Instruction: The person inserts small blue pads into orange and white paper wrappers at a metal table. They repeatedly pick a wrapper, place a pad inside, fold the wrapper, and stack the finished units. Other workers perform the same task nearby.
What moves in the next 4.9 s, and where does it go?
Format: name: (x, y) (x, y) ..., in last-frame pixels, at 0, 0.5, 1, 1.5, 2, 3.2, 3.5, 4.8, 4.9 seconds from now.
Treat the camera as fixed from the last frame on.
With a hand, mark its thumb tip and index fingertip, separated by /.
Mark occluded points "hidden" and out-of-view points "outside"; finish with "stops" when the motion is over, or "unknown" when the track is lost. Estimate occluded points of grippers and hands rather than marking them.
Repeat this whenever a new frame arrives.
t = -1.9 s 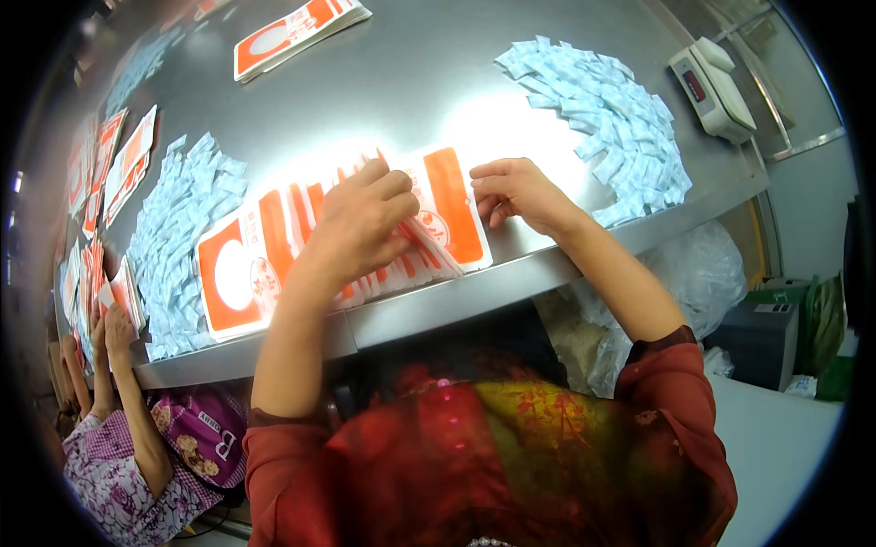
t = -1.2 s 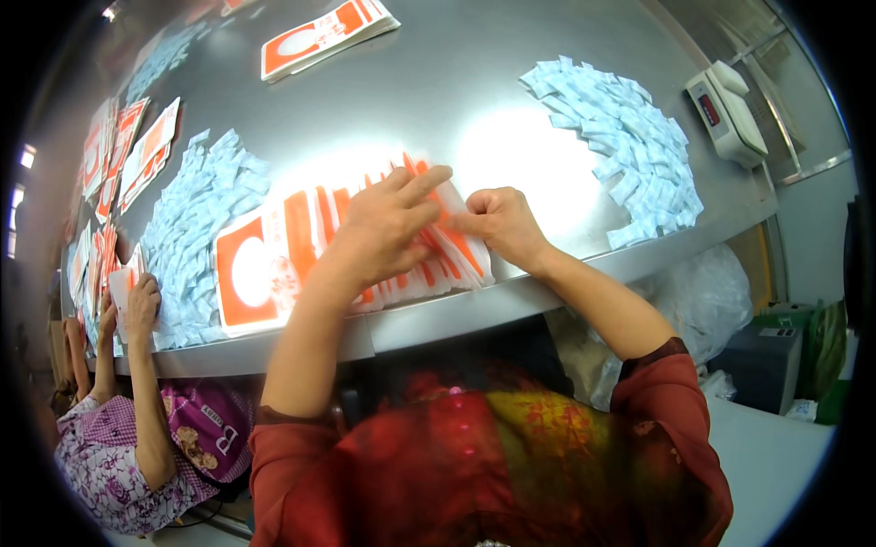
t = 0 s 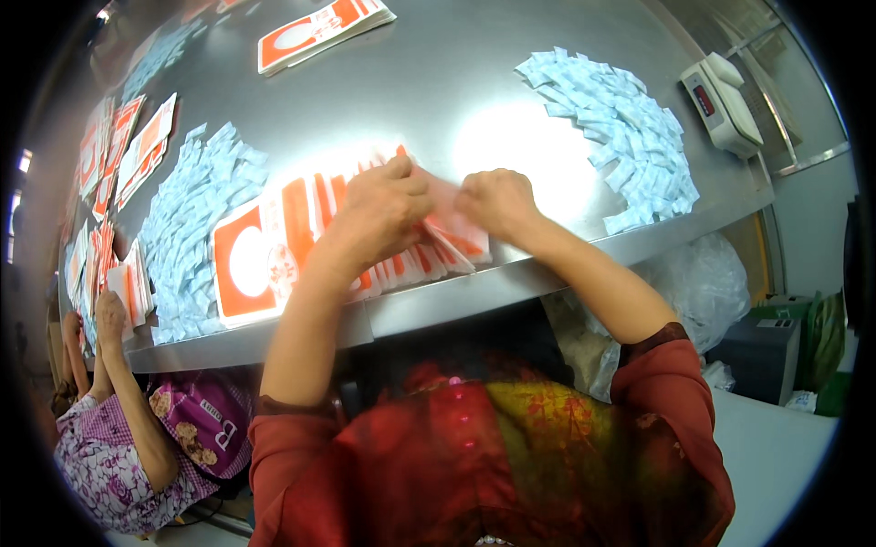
stack of orange and white wrappers: (345, 235) (352, 234) (348, 239) (345, 237) (348, 238) (343, 231) (345, 233) (356, 223) (361, 222)
left hand: (414, 230)/(412, 216) (420, 230)/(414, 215) (420, 229)/(416, 211) (418, 228)/(420, 209) (419, 228)/(426, 202) (290, 142)/(267, 123) (263, 248)/(264, 242) (378, 234)/(349, 168) (368, 231)/(342, 167)
right hand: (463, 199)/(477, 204) (576, 150)/(576, 136) (612, 165)/(607, 162) (572, 154)/(562, 139) (468, 222)/(475, 192) (441, 156)/(432, 169) (434, 183)/(434, 184) (440, 180)/(426, 159) (436, 176)/(424, 166)

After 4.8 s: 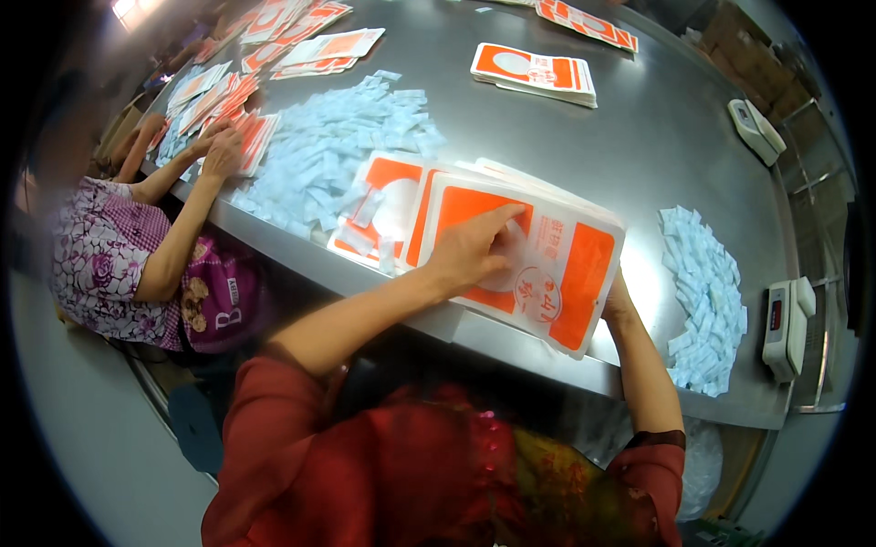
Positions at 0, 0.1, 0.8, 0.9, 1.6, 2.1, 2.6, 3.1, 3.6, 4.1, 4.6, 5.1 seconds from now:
stack of orange and white wrappers: (493, 246) (494, 248) (483, 252) (483, 252) (532, 232) (509, 253) (520, 274) (584, 201) (573, 207) (545, 185) (526, 181) (533, 170)
left hand: (505, 267)/(520, 205) (496, 259)/(513, 200) (410, 198)/(430, 185) (411, 193)/(425, 185) (470, 174)/(471, 161) (448, 290)/(477, 221) (465, 240)/(513, 207) (519, 174)/(528, 160) (515, 194)/(538, 162) (503, 167)/(526, 141) (495, 154)/(514, 131) (497, 137)/(500, 132)
right hand: (573, 260)/(569, 237) (569, 255)/(562, 240) (611, 244)/(593, 230) (593, 257)/(591, 230) (598, 273)/(616, 220) (580, 321)/(584, 255) (584, 339)/(582, 276) (639, 232)/(661, 193) (674, 216)/(649, 195) (643, 169)/(611, 155) (625, 143)/(588, 139) (649, 183)/(619, 175)

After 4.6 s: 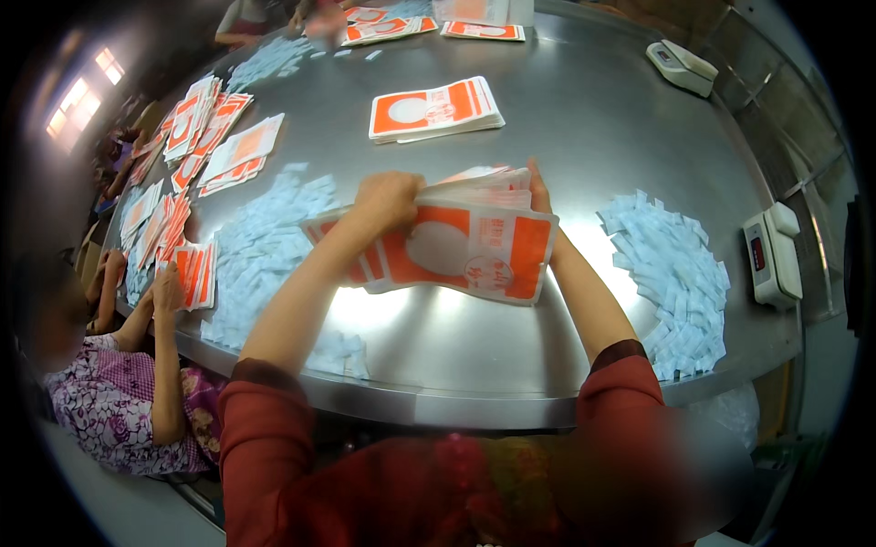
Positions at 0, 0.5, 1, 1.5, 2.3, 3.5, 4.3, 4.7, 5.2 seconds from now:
stack of orange and white wrappers: (449, 239) (448, 231) (489, 256) (471, 251) (446, 257) (483, 241) (470, 253) (466, 254) (471, 278)
left hand: (408, 227)/(421, 195) (403, 212)/(405, 205) (455, 255)/(461, 237) (451, 231)/(452, 226) (323, 234)/(345, 210) (422, 244)/(424, 232) (439, 256)/(433, 223) (435, 249)/(428, 234) (449, 252)/(449, 242)
right hand: (541, 159)/(503, 167) (577, 193)/(547, 190) (610, 220)/(571, 202) (608, 206)/(581, 193) (478, 234)/(474, 205) (500, 296)/(507, 283) (491, 315)/(514, 301) (488, 327)/(495, 298) (478, 259)/(468, 240)

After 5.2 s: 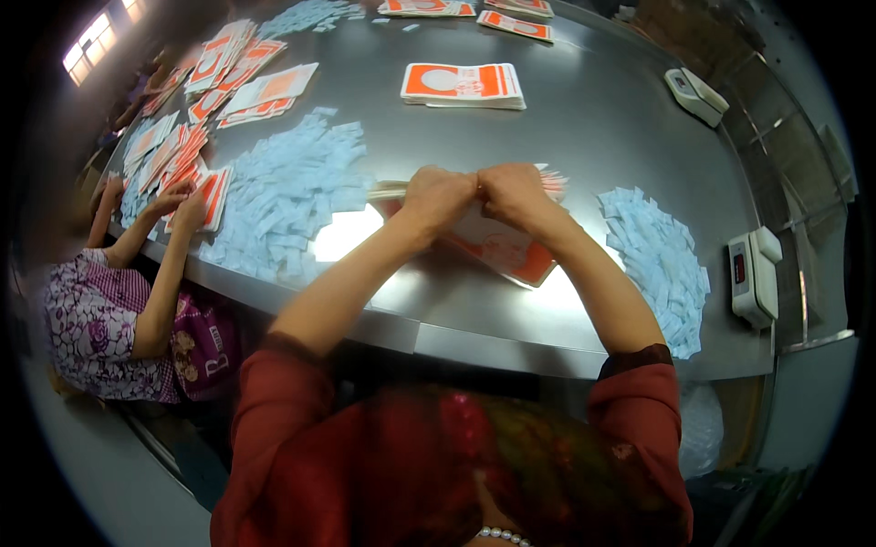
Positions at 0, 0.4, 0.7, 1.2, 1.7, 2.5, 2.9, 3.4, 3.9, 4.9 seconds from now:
stack of orange and white wrappers: (482, 227) (507, 201) (539, 176) (532, 209) (523, 247) (527, 254) (523, 255) (521, 252) (523, 252) (536, 192)
left hand: (466, 200)/(467, 191) (439, 280)/(447, 271) (429, 247)/(434, 235) (468, 173)/(489, 194) (493, 230)/(490, 240) (385, 241)/(389, 211) (502, 199)/(476, 185) (471, 232)/(479, 224) (471, 262)/(491, 229) (526, 256)/(537, 191)
right hand: (490, 210)/(484, 193) (530, 180)/(527, 173) (570, 178)/(568, 170) (567, 205)/(559, 205) (564, 242)/(558, 252) (556, 247)/(551, 257) (550, 245)/(545, 251) (561, 233)/(543, 233) (585, 217)/(551, 219) (614, 189)/(588, 184)

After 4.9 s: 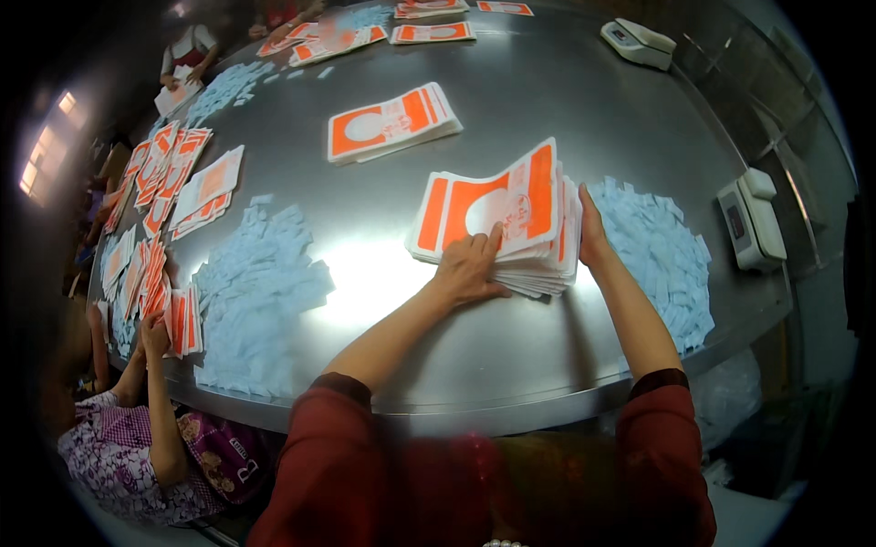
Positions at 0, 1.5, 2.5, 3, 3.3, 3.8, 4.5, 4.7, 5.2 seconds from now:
stack of orange and white wrappers: (500, 222) (505, 147) (500, 149) (500, 149) (500, 149) (500, 149) (503, 148) (506, 150) (448, 150)
stack of orange and white wrappers: (393, 122) (393, 122) (395, 121) (394, 120) (364, 126) (382, 256) (443, 332) stops
left hand: (506, 296)/(499, 224) (510, 188)/(505, 156) (393, 148)/(397, 138) (388, 141)/(396, 125) (343, 141)/(354, 128) (360, 289)/(380, 266) (500, 199)/(499, 149) (508, 209)/(506, 149) (445, 205)/(451, 155)
right hand: (584, 192)/(554, 194) (502, 225)/(504, 208) (510, 198)/(498, 183) (503, 196)/(497, 180) (503, 197)/(497, 180) (501, 199)/(496, 181) (522, 185)/(521, 175) (577, 124)/(579, 128) (502, 134)/(495, 126)

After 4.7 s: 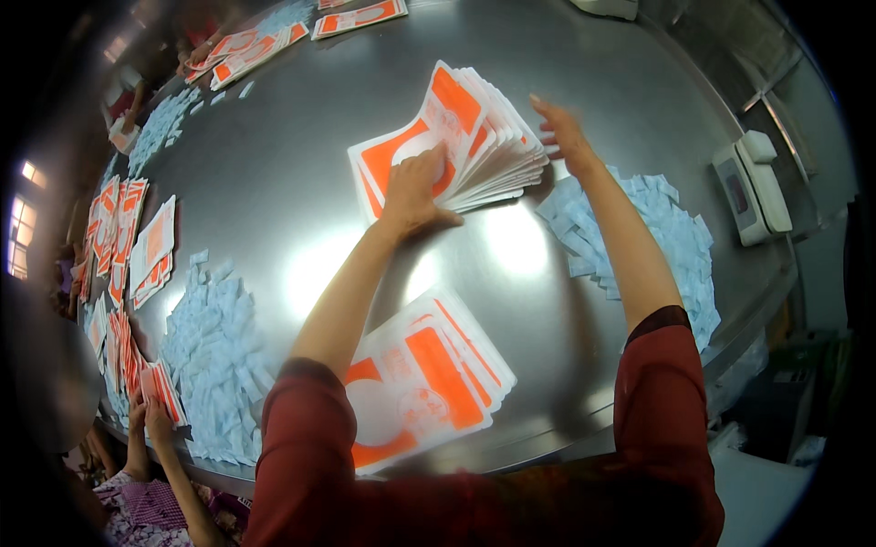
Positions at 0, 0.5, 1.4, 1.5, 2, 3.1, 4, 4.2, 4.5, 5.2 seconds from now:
stack of orange and white wrappers: (445, 148) (375, 162) (325, 162) stops
stack of orange and white wrappers: (413, 383) (413, 383) (413, 383) (413, 383) (400, 374) (417, 404) (416, 402) (448, 348) (455, 351) (427, 382)
left hand: (457, 223)/(443, 148) (382, 232)/(376, 172) (330, 251)/(292, 199) (333, 285)/(298, 235) (326, 378)/(296, 348) (336, 421)/(306, 400) (324, 434)/(298, 382) (317, 414)/(304, 352) (301, 403)/(300, 390) (403, 338)/(378, 318)
right hand: (527, 103)/(531, 104) (432, 134)/(425, 123) (515, 334)/(522, 297) (508, 334)/(520, 296) (486, 339)/(505, 302) (503, 369)/(492, 325) (514, 354)/(507, 325) (538, 323)/(527, 295) (519, 311)/(512, 296) (496, 322)/(520, 319)

